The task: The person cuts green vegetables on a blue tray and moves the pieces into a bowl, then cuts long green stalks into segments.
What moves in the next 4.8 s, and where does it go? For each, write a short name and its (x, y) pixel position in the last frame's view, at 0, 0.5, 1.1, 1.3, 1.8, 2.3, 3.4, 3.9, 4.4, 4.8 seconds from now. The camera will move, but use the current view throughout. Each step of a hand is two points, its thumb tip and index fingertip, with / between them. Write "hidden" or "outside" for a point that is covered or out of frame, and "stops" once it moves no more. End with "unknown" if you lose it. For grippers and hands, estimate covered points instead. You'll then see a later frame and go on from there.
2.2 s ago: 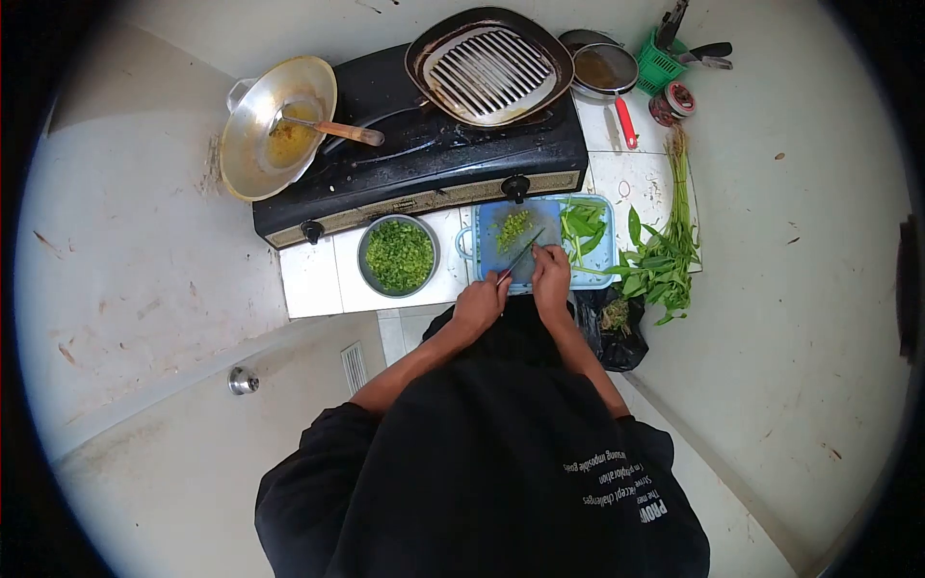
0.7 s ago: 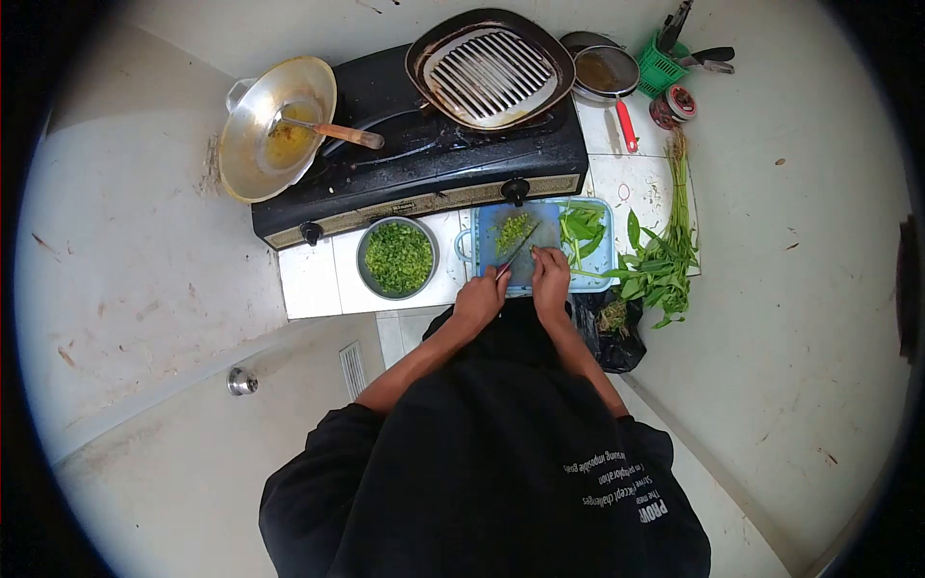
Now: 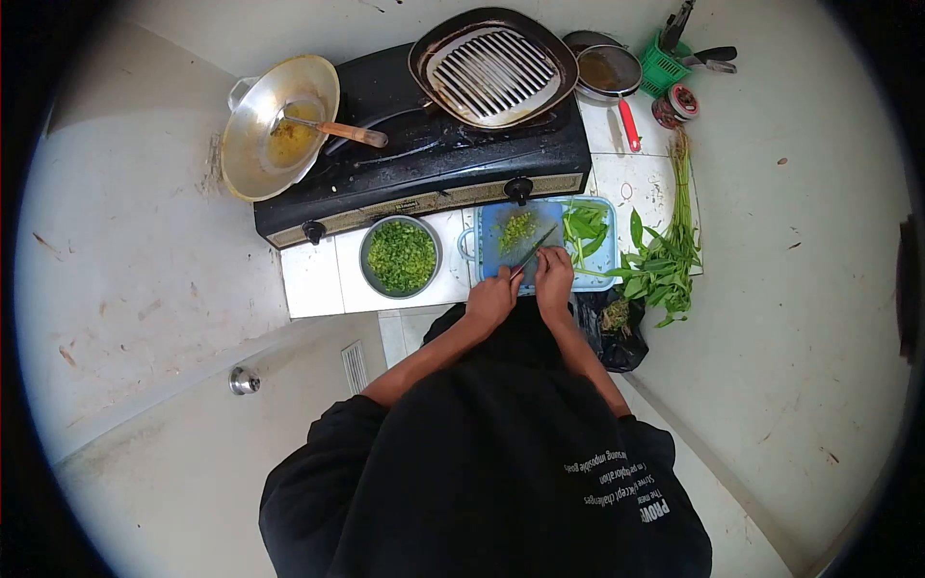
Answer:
kitchen knife with reddish handle: (528, 257) (513, 262) (508, 267) (511, 267) (514, 268) (506, 267) (515, 262) (519, 269) (508, 267) (516, 273)
left hand: (519, 275)/(502, 277) (507, 276)/(493, 278) (500, 284)/(489, 286) (503, 284)/(490, 290) (504, 287)/(490, 287) (496, 288)/(481, 288) (506, 278)/(493, 280) (510, 285)/(494, 285) (497, 287)/(484, 287) (508, 290)/(492, 292)

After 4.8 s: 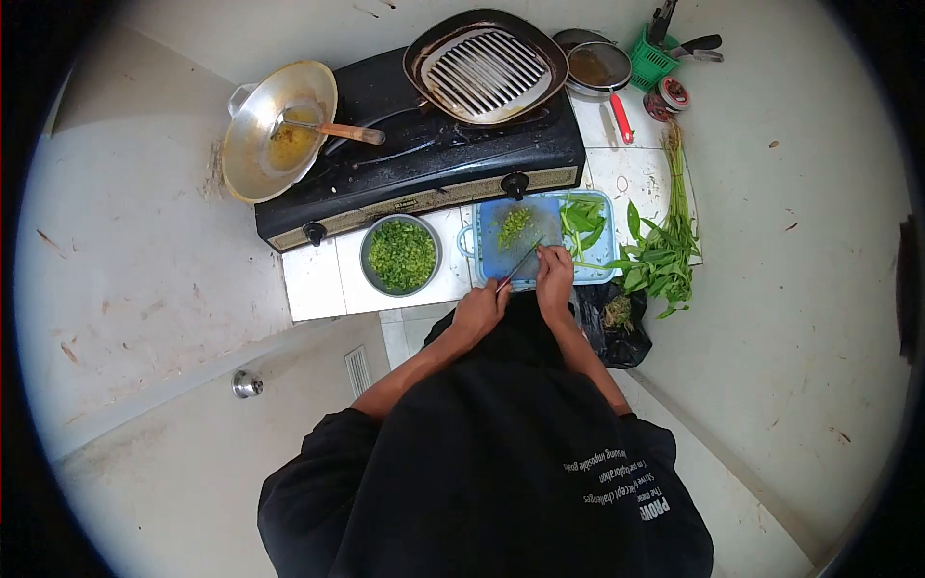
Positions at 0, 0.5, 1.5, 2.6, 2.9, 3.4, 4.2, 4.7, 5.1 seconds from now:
kitchen knife with reddish handle: (516, 267) (515, 266) (526, 259) (519, 263) (525, 255) (515, 254) (524, 255) (528, 250) (517, 262)
left hand: (508, 285)/(493, 287) (506, 284)/(490, 286) (518, 275)/(502, 278) (511, 280)/(496, 282) (518, 271)/(503, 273) (507, 270)/(494, 273) (515, 270)/(499, 272) (520, 266)/(505, 266) (510, 274)/(494, 276)

